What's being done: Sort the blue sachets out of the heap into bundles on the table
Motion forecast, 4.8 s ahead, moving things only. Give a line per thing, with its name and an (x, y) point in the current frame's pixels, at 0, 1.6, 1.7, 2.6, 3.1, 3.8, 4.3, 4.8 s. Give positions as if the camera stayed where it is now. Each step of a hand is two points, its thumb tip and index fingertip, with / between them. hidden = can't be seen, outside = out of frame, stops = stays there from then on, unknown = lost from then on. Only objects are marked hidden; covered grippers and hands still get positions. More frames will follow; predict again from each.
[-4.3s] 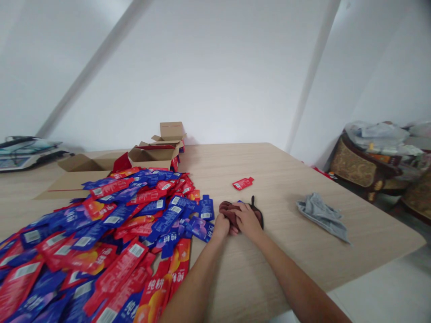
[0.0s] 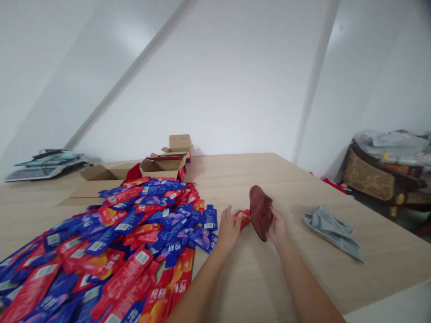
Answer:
brown cloth: (260, 212) (118, 182) stops
red sachet: (242, 218) (247, 203) stops
bundle of blue sachets: hidden hidden hidden hidden (184, 216) (202, 207) (197, 206) (220, 224)
blue sachet: hidden (215, 245) (215, 245) (215, 245) (222, 214) (229, 219) (239, 220) hidden
left hand: (241, 218)/(233, 207) (206, 255)/(208, 233) (206, 256)/(209, 234) (202, 216)/(205, 208) (186, 216)/(189, 208) (205, 220)/(206, 211) (196, 206)/(196, 205) (215, 219)/(213, 213)

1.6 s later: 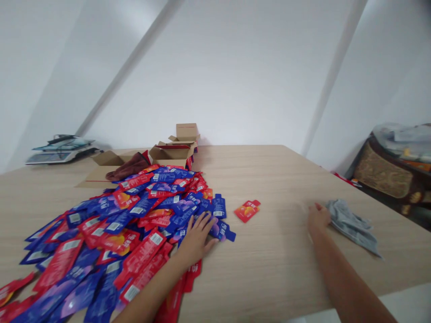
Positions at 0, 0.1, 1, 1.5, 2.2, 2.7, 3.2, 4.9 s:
bundle of blue sachets: hidden hidden hidden (193, 204) (210, 195) (206, 194) (230, 212) (186, 203)
blue sachet: (224, 231) (224, 231) (224, 231) (230, 203) (237, 208) (248, 209) hidden hidden
left hand: (216, 241)/(218, 221) (215, 241)/(218, 221) (212, 204)/(214, 197) (196, 204)/(198, 196) (213, 208)/(214, 200) (206, 195)/(206, 194) (224, 208)/(222, 202) (182, 193)/(185, 188)

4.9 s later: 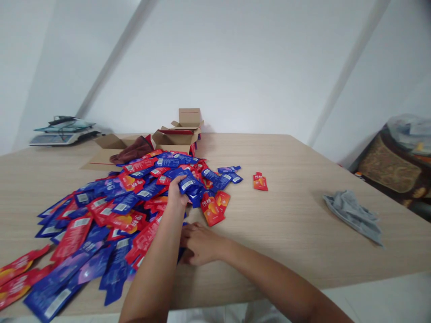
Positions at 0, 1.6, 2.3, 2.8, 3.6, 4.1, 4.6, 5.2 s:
bundle of blue sachets: (191, 187) (235, 214) (222, 208) (241, 202) (229, 209) (226, 207) (228, 202) (227, 198)
left hand: (187, 177)/(190, 173) (236, 209)/(235, 204) (222, 195)/(223, 195) (231, 199)/(228, 192) (223, 193)/(223, 192) (224, 198)/(219, 190) (219, 192)/(217, 188) (219, 195)/(216, 190)
right hand: (186, 260)/(176, 249) (242, 185)/(243, 180) (220, 217)/(220, 199) (242, 199)/(242, 189) (234, 200)/(232, 194) (235, 201)/(232, 196) (233, 202)/(232, 193) (238, 199)/(236, 196)

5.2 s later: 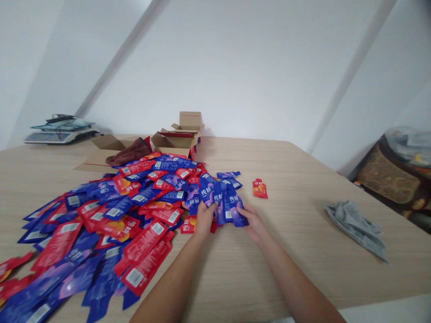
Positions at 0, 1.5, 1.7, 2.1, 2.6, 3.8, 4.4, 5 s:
bundle of blue sachets: (226, 205) (225, 210) (223, 212) (201, 204) (201, 201) (222, 205) (224, 202) (220, 203)
left hand: (218, 202)/(215, 197) (229, 205)/(227, 198) (230, 208)/(226, 200) (199, 196)/(201, 193) (206, 201)/(207, 197) (222, 208)/(220, 202) unknown
right hand: (238, 207)/(236, 204) (235, 207)/(236, 202) (231, 208)/(231, 200) (222, 200)/(223, 191) (225, 195)/(220, 190) (234, 196)/(227, 196) (236, 196)/(234, 196) (227, 198)/(229, 191)

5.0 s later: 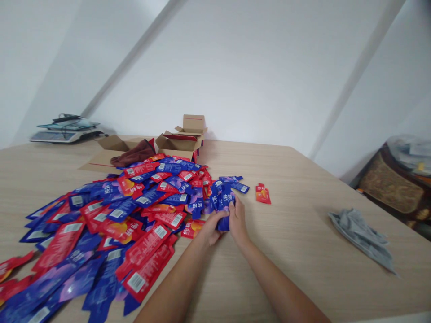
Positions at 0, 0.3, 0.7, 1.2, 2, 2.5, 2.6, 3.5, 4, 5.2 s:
bundle of blue sachets: (224, 207) (212, 202) (209, 202) (211, 202) (213, 204) (217, 208) (216, 208) (219, 206) (213, 206) hidden
blue sachet: hidden hidden (224, 191) (224, 190) (243, 205) (227, 217) hidden hidden hidden hidden
blue sachet: (241, 188) (241, 188) (241, 188) (241, 188) (241, 188) (241, 188) (241, 188) (237, 193) (219, 209) hidden
left hand: (229, 212)/(228, 207) (217, 205)/(218, 202) (213, 205)/(213, 201) (214, 205)/(215, 200) (221, 208)/(218, 201) (224, 207)/(223, 202) (222, 209)/(222, 203) (219, 206)/(214, 201) (217, 206)/(212, 200) unknown
right hand: (231, 203)/(232, 195) (222, 193)/(219, 187) (226, 194)/(230, 186) (226, 196)/(228, 188) (244, 189)/(242, 192) (223, 190)/(220, 193) (225, 186)/(219, 184) (242, 193)/(239, 195) (230, 196)/(229, 193) (231, 187)/(226, 183)

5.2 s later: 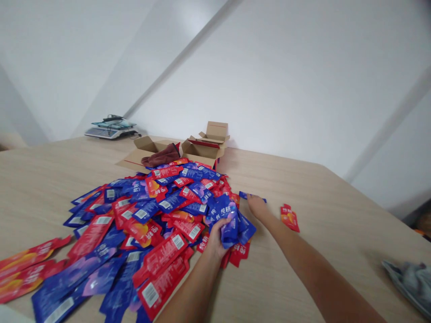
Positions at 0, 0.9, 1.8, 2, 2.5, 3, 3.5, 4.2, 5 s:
bundle of blue sachets: hidden (255, 240) (271, 253) (271, 251) (270, 248) (271, 248) (271, 232) (270, 230) (269, 228)
blue sachet: (251, 197) (259, 246) hidden hidden hidden hidden hidden hidden hidden
right hand: (253, 202)/(248, 197) (274, 237)/(267, 223) unknown

